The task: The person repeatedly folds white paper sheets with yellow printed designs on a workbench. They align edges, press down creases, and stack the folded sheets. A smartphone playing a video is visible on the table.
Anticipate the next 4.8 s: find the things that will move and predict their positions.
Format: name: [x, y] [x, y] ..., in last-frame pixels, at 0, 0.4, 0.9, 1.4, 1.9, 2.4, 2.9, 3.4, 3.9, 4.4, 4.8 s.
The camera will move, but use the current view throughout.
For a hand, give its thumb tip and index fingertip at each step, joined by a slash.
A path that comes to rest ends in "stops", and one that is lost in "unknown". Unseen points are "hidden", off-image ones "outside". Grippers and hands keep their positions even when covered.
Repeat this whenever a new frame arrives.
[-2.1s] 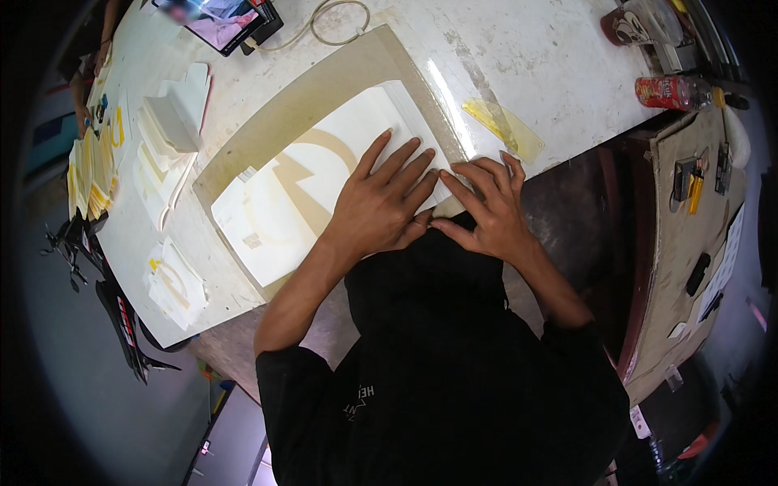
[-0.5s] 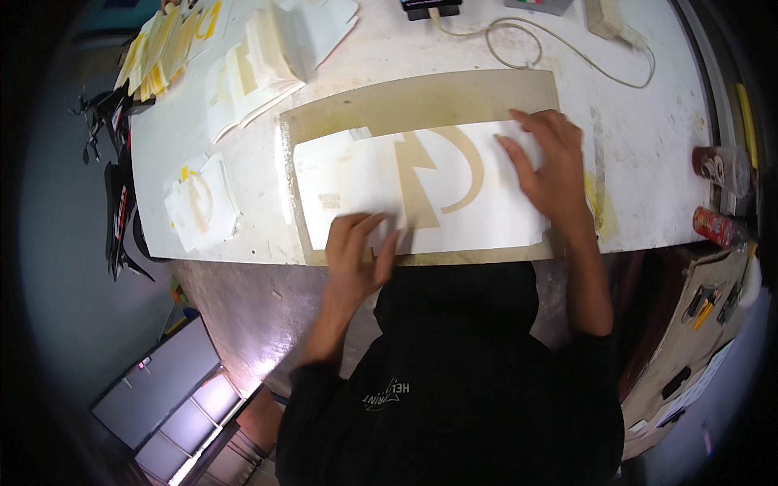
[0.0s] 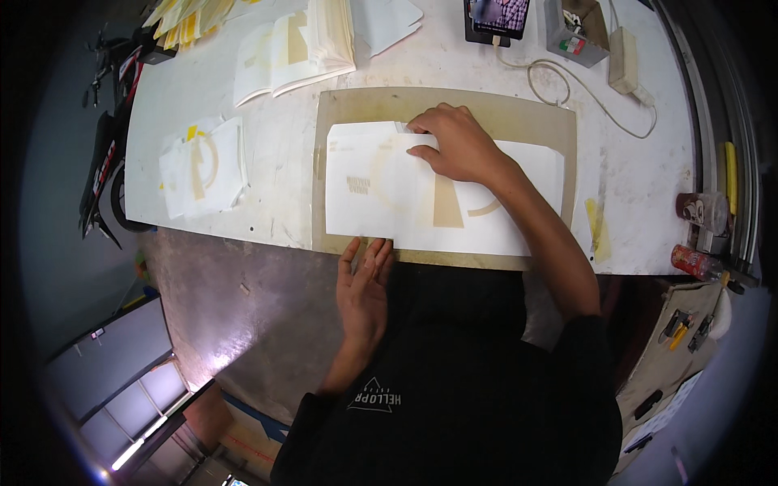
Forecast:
stack of white sheets with yellow printed design: [445, 194] [445, 194] [445, 194] [445, 194] [445, 194] [449, 188] [446, 188] [468, 208] [464, 148] [475, 158] [475, 138]
left hand: [366, 257]/[360, 236] [380, 259]/[370, 237] [337, 208]/[315, 192] [344, 185]/[318, 168] [407, 209]/[384, 187] [408, 208]/[385, 185] [413, 207]/[389, 184] [314, 178]/[336, 157] [345, 176]/[339, 155] [367, 214]/[341, 178] [355, 171]/[336, 154]
right hand: [414, 153]/[415, 131] [417, 159]/[430, 136] [573, 182]/[577, 179] [565, 226]/[573, 231] [558, 233]/[573, 236] [557, 201]/[537, 184] [536, 202]/[532, 172] [581, 236]/[577, 219] [588, 219]/[586, 197] [564, 211]/[574, 187] [568, 186]/[578, 173]

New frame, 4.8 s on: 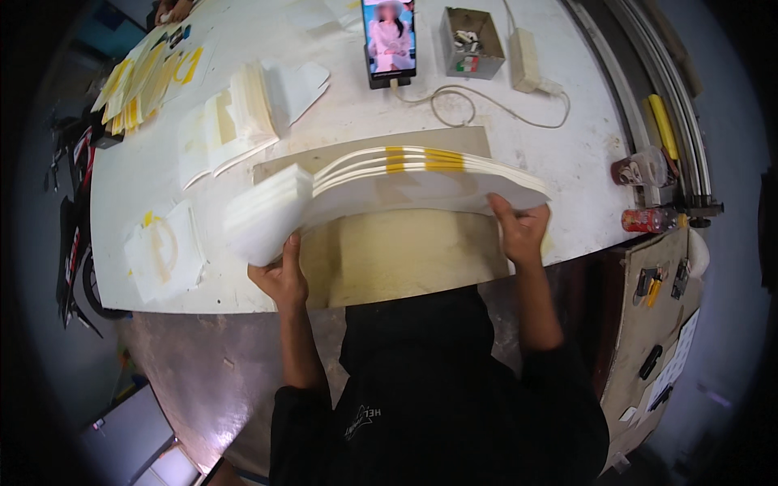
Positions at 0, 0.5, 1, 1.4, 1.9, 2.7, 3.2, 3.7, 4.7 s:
stack of white sheets with yellow printed design: [395, 176] [391, 201] [392, 218] [399, 235] [399, 226] [390, 232] [387, 223] [382, 209] [389, 203]
left hand: [294, 232]/[275, 220] [306, 250]/[287, 237] [310, 256]/[295, 247] [319, 262]/[303, 253] [313, 265]/[295, 247] [323, 245]/[309, 232] [304, 220]/[298, 204] [279, 243]/[294, 203] [304, 271]/[286, 256]
right hand: [487, 196]/[496, 180] [483, 217]/[490, 204] [484, 229]/[493, 219] [486, 237]/[494, 227] [495, 231]/[502, 214] [458, 215]/[464, 200] [460, 207]/[462, 184] [468, 207]/[468, 185] [477, 223]/[483, 209]

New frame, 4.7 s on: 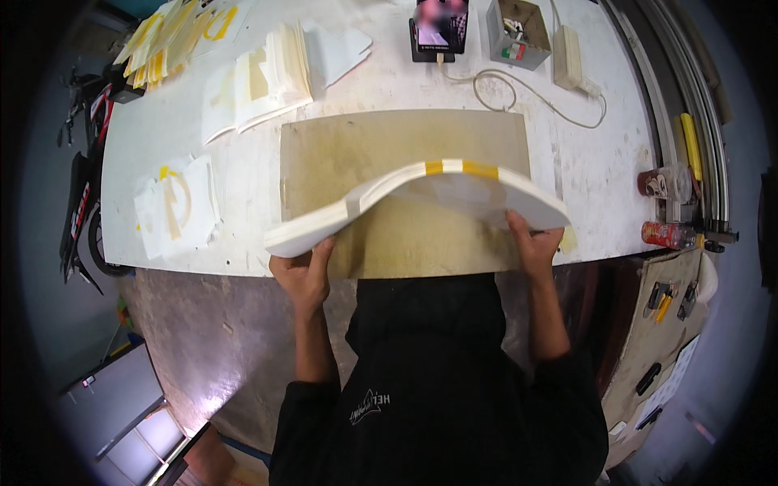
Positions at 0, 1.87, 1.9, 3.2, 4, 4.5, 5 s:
stack of white sheets with yellow printed design: [419, 180] [416, 212] [415, 212] [409, 203] [410, 200] [410, 195] [412, 202]
left hand: [326, 238]/[308, 220] [309, 245]/[278, 230] [309, 244]/[278, 228] [337, 178]/[323, 167] [383, 266]/[380, 249] [376, 256]/[378, 248] [365, 265]/[375, 253]
right hand: [508, 210]/[515, 198] [519, 228]/[522, 221] [519, 227]/[522, 220] [505, 195]/[502, 188] [504, 189]/[506, 183] [503, 189]/[514, 181] [504, 249]/[505, 238]

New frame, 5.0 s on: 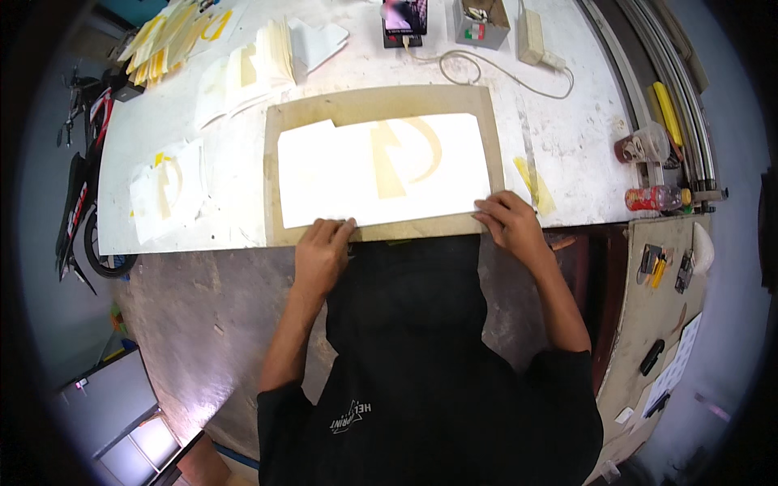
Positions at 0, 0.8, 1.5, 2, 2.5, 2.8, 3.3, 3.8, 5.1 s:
left hand: [341, 235]/[350, 221] [341, 243]/[351, 223] [340, 241]/[346, 225] [340, 253]/[331, 244] [351, 253]/[340, 243] [352, 252]/[342, 243] [355, 255]/[342, 246] [353, 253]/[342, 246] [453, 102]/[435, 108]
right hand: [479, 214]/[479, 203] [494, 222]/[480, 207] [503, 209]/[507, 190] [487, 185]/[496, 172] [482, 183]/[498, 176] [481, 184]/[497, 176] [488, 185]/[502, 174] [482, 186]/[500, 172] [500, 237]/[477, 221]

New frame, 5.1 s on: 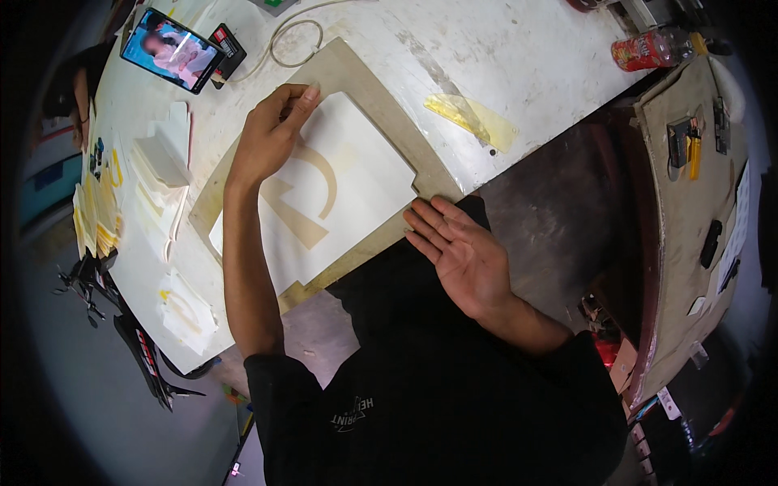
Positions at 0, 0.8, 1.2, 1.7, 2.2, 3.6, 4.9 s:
translucent yellow plastic creasing tool: [469, 120] [469, 120] [469, 120] [437, 168] [402, 218] [394, 131] [392, 137]
left hand: [312, 89]/[309, 99] [326, 96]/[314, 97] [327, 94]/[312, 96] [324, 94]/[312, 97] [328, 93]/[311, 97] [223, 284]/[225, 279] [223, 288]/[232, 281]
right hand: [455, 219]/[429, 197] [451, 223]/[425, 194] [469, 190]/[475, 166] [475, 189]/[478, 178] [436, 214]/[436, 212] [415, 151]/[417, 144] [412, 164]/[412, 152]

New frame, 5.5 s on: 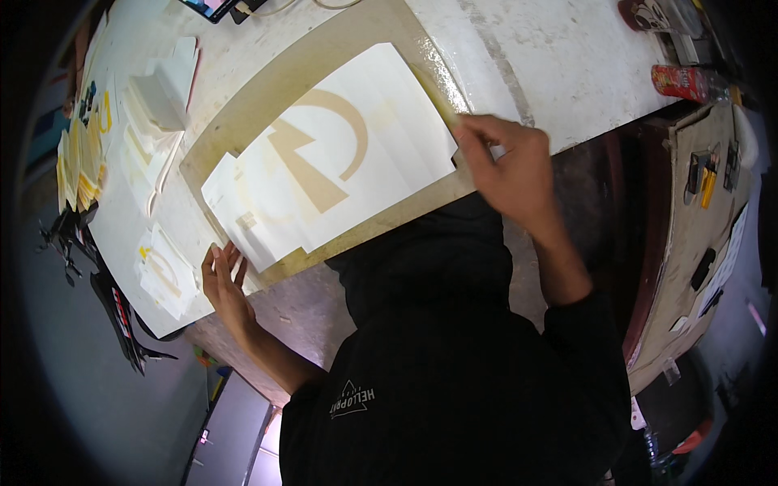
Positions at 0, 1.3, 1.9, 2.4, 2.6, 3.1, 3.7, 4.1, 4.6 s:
translucent yellow plastic creasing tool: [444, 106] [489, 80] stops
left hand: [214, 250]/[214, 244] [349, 184]/[334, 175] [349, 188]/[332, 171] [361, 181]/[321, 127] stops
right hand: [465, 128]/[468, 118] [455, 145]/[480, 143] [442, 152]/[438, 144] [435, 143]/[447, 147] [436, 142]/[446, 145] [438, 141]/[452, 143] [431, 148]/[442, 146] [423, 150]/[438, 148] [421, 158]/[426, 146]

